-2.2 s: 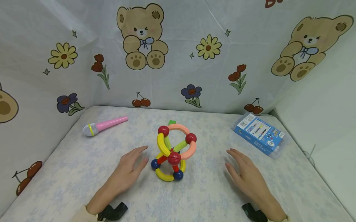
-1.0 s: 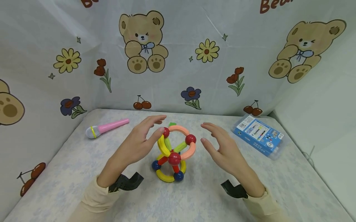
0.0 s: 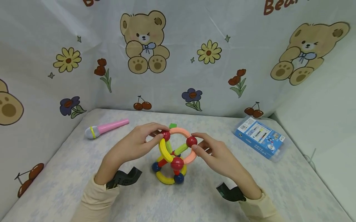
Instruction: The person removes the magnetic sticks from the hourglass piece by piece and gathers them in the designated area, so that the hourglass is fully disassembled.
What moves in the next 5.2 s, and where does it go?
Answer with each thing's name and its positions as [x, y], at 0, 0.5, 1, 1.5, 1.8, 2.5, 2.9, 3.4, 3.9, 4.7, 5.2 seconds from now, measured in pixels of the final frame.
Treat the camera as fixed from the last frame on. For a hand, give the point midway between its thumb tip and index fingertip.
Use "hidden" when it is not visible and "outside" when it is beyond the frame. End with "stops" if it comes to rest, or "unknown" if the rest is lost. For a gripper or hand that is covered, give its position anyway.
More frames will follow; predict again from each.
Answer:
pink curved magnetic stick: [191, 157] [191, 157] [191, 156] [194, 155] [195, 154] [197, 151] [197, 148] [203, 144] [205, 147] [203, 160] [203, 160]
red magnetic ball: [177, 164] [178, 164] [179, 165] [181, 164] [181, 163] [184, 160] stops
right hand: [194, 142] [194, 141] [194, 145] [196, 142] [198, 141] [202, 141] [205, 142] [210, 136] [207, 139] [204, 152] [205, 147]

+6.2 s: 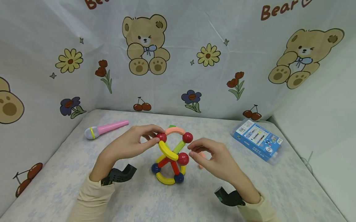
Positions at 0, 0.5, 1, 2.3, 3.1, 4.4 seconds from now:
red magnetic ball: [183, 159] [183, 159] [183, 159] [185, 157] [186, 155] [187, 153]
right hand: [192, 152] [184, 160] [180, 162] [183, 160] [185, 158] [186, 156]

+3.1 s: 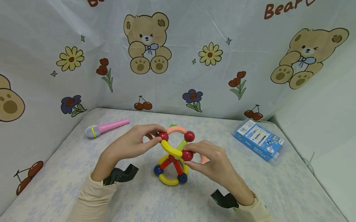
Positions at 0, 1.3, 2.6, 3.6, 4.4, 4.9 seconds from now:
red magnetic ball: [187, 155] [188, 153] [190, 152] [191, 148] [192, 151] [193, 152]
right hand: [186, 158] [188, 156] [190, 155] [192, 151] stops

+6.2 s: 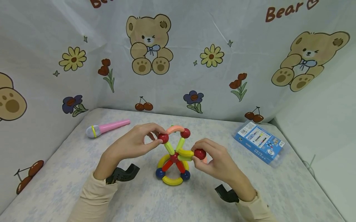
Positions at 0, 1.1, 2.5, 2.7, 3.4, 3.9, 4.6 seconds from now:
yellow curved magnetic stick: [185, 154] [190, 151] [211, 163] [212, 161] [212, 163] [206, 166] [206, 166]
red magnetic ball: [200, 154] [207, 150] [218, 152] [215, 151] [211, 151] [207, 150] [207, 150]
right hand: [195, 157] [201, 151] [216, 156] [216, 155] [216, 154] [215, 150] [199, 139]

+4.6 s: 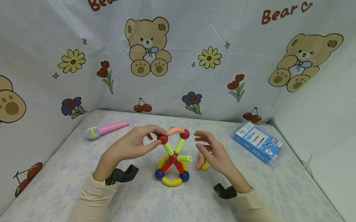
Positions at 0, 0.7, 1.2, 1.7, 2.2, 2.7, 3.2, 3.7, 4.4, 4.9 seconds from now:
red magnetic ball: [185, 134] [188, 136] [190, 139] [191, 140] [198, 138] [210, 139] [213, 149] stops
pink curved magnetic stick: [175, 130] [176, 130] [177, 131] [177, 132] [177, 131] [176, 131] [176, 131] [176, 131] [177, 133] [177, 138]
right hand: [198, 139] [188, 137] [189, 140] [190, 143] [198, 139] [209, 140] [214, 150] [215, 149] [199, 142] [187, 147]

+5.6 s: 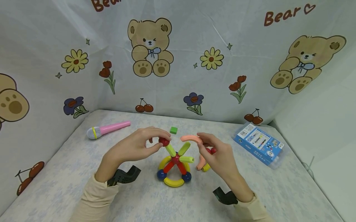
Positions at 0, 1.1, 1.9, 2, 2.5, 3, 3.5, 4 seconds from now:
pink curved magnetic stick: [192, 138] [215, 155] [216, 163] [215, 163] [212, 167] [212, 167] hidden hidden
left hand: [168, 144] [168, 144] [168, 143] [168, 143] [168, 143] [169, 142] [172, 142] [179, 149]
right hand: [201, 142] [224, 159] [222, 169] [221, 169] [221, 162] [199, 147] [184, 148] [182, 147]

